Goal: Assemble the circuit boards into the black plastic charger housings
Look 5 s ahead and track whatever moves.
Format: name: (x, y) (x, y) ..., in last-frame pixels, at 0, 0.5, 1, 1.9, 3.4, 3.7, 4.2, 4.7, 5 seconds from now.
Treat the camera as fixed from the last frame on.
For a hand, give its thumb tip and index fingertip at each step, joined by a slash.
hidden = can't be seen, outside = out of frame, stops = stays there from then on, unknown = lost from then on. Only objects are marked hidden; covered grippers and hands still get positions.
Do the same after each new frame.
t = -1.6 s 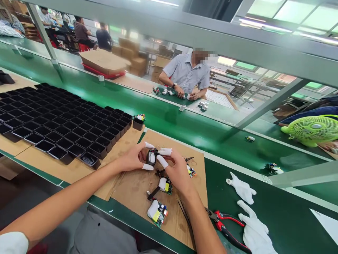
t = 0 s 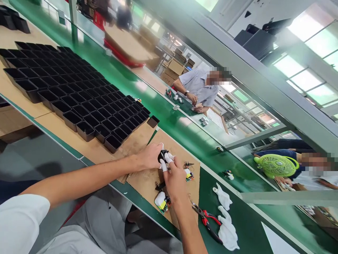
black charger housing: (163, 157) (145, 170) (143, 170) (151, 175) (140, 178) (139, 178) (145, 173) (155, 180) (172, 190)
left hand: (161, 161)/(161, 154) (137, 177)/(141, 172) (133, 160)/(133, 153) (133, 162)/(136, 158) (130, 187)/(140, 178) (128, 186)/(135, 183) (132, 184)/(142, 177) (139, 192)/(140, 152) (136, 189)/(139, 155)
right hand: (167, 164)/(162, 167) (149, 180)/(142, 183) (146, 180)/(141, 173) (154, 183)/(156, 178) (143, 179)/(141, 175) (141, 186)/(140, 170) (143, 184)/(144, 169) (161, 181)/(164, 176) (178, 189)/(172, 182)

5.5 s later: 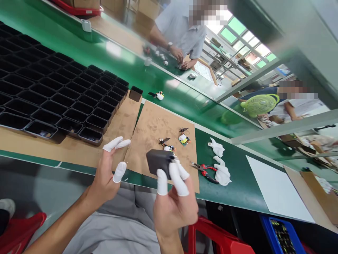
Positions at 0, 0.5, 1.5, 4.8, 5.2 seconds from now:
black charger housing: (159, 163) (156, 158) (187, 103) (149, 44) (149, 44)
black charger housing: (91, 135) (91, 135) (91, 135) hidden (130, 149)
circuit board with black plug cap: (160, 95) (160, 95) (160, 95) hidden (219, 161)
right hand: (158, 170)/(168, 163) (162, 157)/(163, 151) (183, 102)/(185, 99) unknown

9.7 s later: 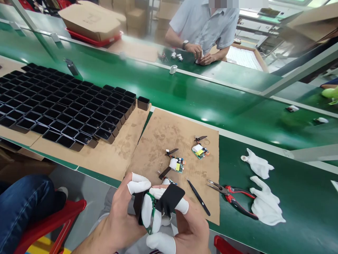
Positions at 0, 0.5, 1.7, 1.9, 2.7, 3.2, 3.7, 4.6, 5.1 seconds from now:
black charger housing: (140, 206) (144, 205) (140, 204) (140, 204) (163, 158) (170, 149) (168, 145) (170, 143) (177, 146)
circuit board with black plug cap: (151, 212) (158, 218) (150, 211) (150, 209) (170, 158) (176, 147) (171, 144) (176, 141) (186, 144)
left hand: (152, 203)/(149, 189) (153, 201)/(149, 187) (151, 203)/(149, 189) (152, 200)/(149, 189) (171, 170)/(171, 151) (176, 156)/(176, 145) (177, 152)/(167, 139) (172, 150)/(172, 135) (177, 153)/(178, 137)
right hand: outside/(154, 196) outside/(162, 195) (142, 249)/(154, 196) (140, 246)/(154, 193) (162, 165)/(167, 147) (168, 149)/(172, 139) (172, 154)/(175, 145) (175, 150)/(178, 141) (181, 151)/(185, 141)

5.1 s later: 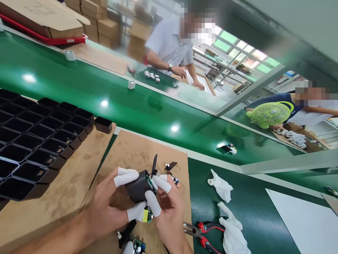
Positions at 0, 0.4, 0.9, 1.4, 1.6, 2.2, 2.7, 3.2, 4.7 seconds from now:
black charger housing: (139, 187) (162, 181) (164, 185) (131, 193) (131, 194) (131, 205) (133, 192) (132, 178) (128, 167)
circuit board with black plug cap: (151, 183) (147, 186) (143, 189) (138, 192) (138, 194) (138, 207) (139, 193) hidden hidden
left hand: (139, 197)/(139, 178) (129, 190)/(123, 172) (134, 200)/(135, 193) (132, 201)/(138, 184) (131, 202)/(141, 182) (132, 220)/(139, 190) (138, 205)/(139, 179) (136, 185)/(136, 171) (127, 175)/(129, 166)
right hand: (144, 192)/(149, 179) (173, 179)/(164, 173) (175, 185)/(164, 176) (133, 203)/(141, 190) (142, 195)/(152, 181) (145, 200)/(144, 194) (147, 188)/(143, 197) (140, 188)/(134, 178) (133, 176)/(127, 172)

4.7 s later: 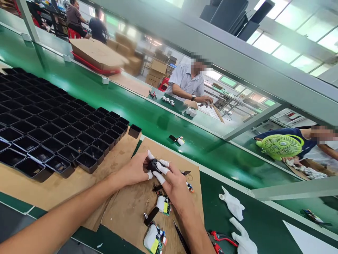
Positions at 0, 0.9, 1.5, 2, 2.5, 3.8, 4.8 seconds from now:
black charger housing: (153, 165) (164, 163) (172, 164) (178, 164) (180, 149) (168, 144) (180, 132)
left hand: (150, 173)/(153, 165) (143, 156)/(147, 154) (142, 156)/(146, 153) (143, 157)/(146, 154) (144, 157)/(148, 155) (156, 160)/(156, 147) (144, 149)/(142, 145)
right hand: (157, 173)/(153, 169) (166, 165)/(162, 161) unknown

